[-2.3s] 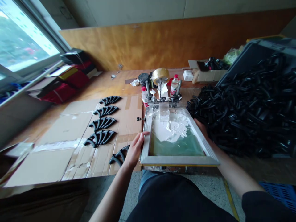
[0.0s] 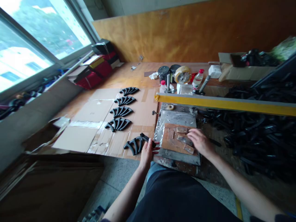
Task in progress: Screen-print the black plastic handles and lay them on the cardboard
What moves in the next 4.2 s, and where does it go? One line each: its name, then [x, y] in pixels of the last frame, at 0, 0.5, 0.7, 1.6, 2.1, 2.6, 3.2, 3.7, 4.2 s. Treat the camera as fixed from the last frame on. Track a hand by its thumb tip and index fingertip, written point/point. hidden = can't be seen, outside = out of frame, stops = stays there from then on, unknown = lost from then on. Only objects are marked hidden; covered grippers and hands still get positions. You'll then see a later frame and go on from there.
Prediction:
aluminium screen-printing frame: [213, 104] [213, 104] [213, 104] [185, 137] [185, 137] [189, 137] [204, 103] stops
small ink-covered squeegee: [184, 89] [184, 89] [184, 89] [180, 121] [182, 135] [184, 112] [186, 93] stops
bunch of black plastic handles: [135, 145] [135, 145] [135, 145] [135, 145] [135, 145] [135, 145] [135, 145] [124, 146] [124, 140]
black plastic handle: [146, 139] [126, 149] [129, 153] [129, 153] [129, 153] [129, 153] [129, 153] [120, 152] [116, 143]
black plastic handle: [213, 142] [198, 133] [181, 136] hidden hidden hidden [180, 134] [114, 157] [111, 145]
left hand: [151, 139]/[154, 143] [135, 147]/[133, 155] [142, 134]/[141, 139] [164, 139]/[162, 134] [163, 139]/[162, 136] [162, 134]/[162, 130] [175, 130]/[178, 132] [123, 152]/[127, 156] [122, 144]/[121, 151]
right hand: [190, 138]/[188, 140] [200, 136]/[196, 131] [187, 136]/[180, 134] [180, 123]/[180, 120] [186, 138]/[182, 140] [188, 110]/[188, 102] [183, 135]/[185, 135] [138, 148]/[140, 145] [134, 153]/[137, 147]

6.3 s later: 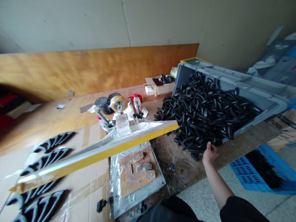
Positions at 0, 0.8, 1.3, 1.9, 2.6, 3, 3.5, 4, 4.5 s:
aluminium screen-printing frame: [113, 145] [113, 145] [113, 145] [113, 145] [113, 145] [126, 140] [142, 163] stops
small ink-covered squeegee: [123, 125] [123, 125] [123, 125] [123, 125] [123, 125] [123, 125] [123, 125] [133, 161] [137, 176]
black plastic handle: hidden hidden hidden [169, 146] [132, 166] [132, 169] hidden hidden hidden
right hand: [209, 142]/[211, 145] [188, 143]/[194, 143] [185, 149]/[191, 144] [181, 143]/[181, 136] [135, 165]/[137, 164] [133, 167]/[128, 164] [155, 134]/[156, 133] [137, 160]/[136, 162] [143, 171]/[139, 175]

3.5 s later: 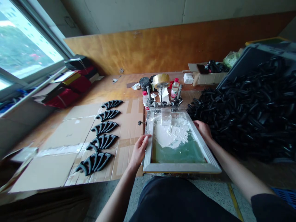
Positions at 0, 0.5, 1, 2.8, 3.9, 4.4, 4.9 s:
aluminium screen-printing frame: [176, 139] [172, 139] [172, 140] [183, 109] [174, 140] [188, 117] [178, 138]
small ink-covered squeegee: [166, 117] [166, 135] [168, 148] [165, 99] stops
left hand: [148, 138]/[150, 136] [153, 145]/[151, 139] [153, 144]/[150, 140] [135, 136]/[135, 138] [153, 143]/[150, 137] [142, 115]/[147, 112] [145, 132]/[150, 132]
right hand: [191, 121]/[190, 121] [169, 136]/[167, 137] [173, 146]/[168, 148] [200, 139]/[196, 140] [174, 118]/[173, 111] [164, 148]/[161, 137] [194, 119]/[191, 116]

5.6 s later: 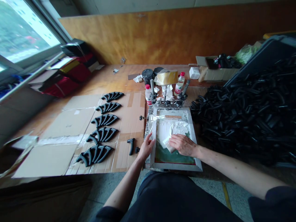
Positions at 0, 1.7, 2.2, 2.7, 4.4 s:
aluminium screen-printing frame: [173, 137] [191, 111] [191, 111] [183, 136] [194, 111]
small ink-covered squeegee: [169, 144] [170, 97] stops
black plastic handle: hidden [208, 124] [173, 139] hidden [119, 155]
right hand: [174, 144]/[172, 146] [202, 129]/[198, 129] [176, 137]/[170, 134] [197, 124]/[193, 124] [182, 126]/[185, 128]

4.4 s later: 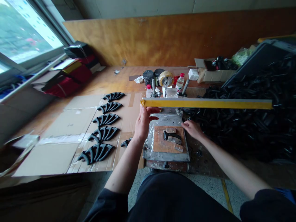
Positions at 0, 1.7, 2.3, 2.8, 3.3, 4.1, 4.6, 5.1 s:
aluminium screen-printing frame: [194, 103] [180, 134] [175, 134] [175, 135] [193, 114] [199, 105] [199, 105] [180, 133]
small ink-covered squeegee: [172, 93] [172, 93] [171, 140] [174, 135] [172, 96] stops
black plastic handle: hidden hidden hidden hidden [173, 135] [116, 158] [118, 157] [120, 155]
black plastic handle: hidden hidden hidden hidden hidden [202, 132] [172, 135] hidden
left hand: [142, 106]/[153, 105] [149, 128]/[154, 128] [155, 140]/[153, 135] [155, 139]/[153, 135] [145, 110]/[152, 109] [122, 153]/[126, 158] [135, 133]/[136, 138] [147, 128]/[154, 128]
right hand: [183, 123]/[185, 126] [194, 123]/[190, 124] [174, 139]/[172, 142] [171, 138]/[169, 136] unknown

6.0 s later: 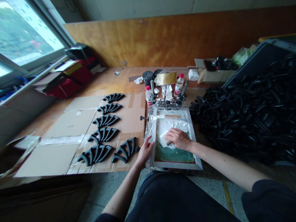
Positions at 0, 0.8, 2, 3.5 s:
aluminium screen-printing frame: [174, 137] [194, 112] [171, 106] [171, 106]
small ink-covered squeegee: [167, 139] [168, 97] stops
black plastic handle: [134, 145] hidden [131, 142] [121, 112]
black plastic handle: [129, 148] [129, 148] [114, 147] [87, 99]
black plastic handle: [123, 152] [123, 152] [109, 151] [83, 99]
black plastic handle: [118, 158] [118, 158] [112, 154] [100, 109]
black plastic handle: hidden [171, 137] [107, 160] [97, 112]
left hand: [154, 142]/[152, 137] [143, 108]/[150, 108] [118, 156]/[118, 163] [122, 122]/[121, 116]
right hand: [171, 140]/[169, 142] [190, 115]/[190, 118] [129, 150]/[133, 146] [133, 131]/[133, 131]

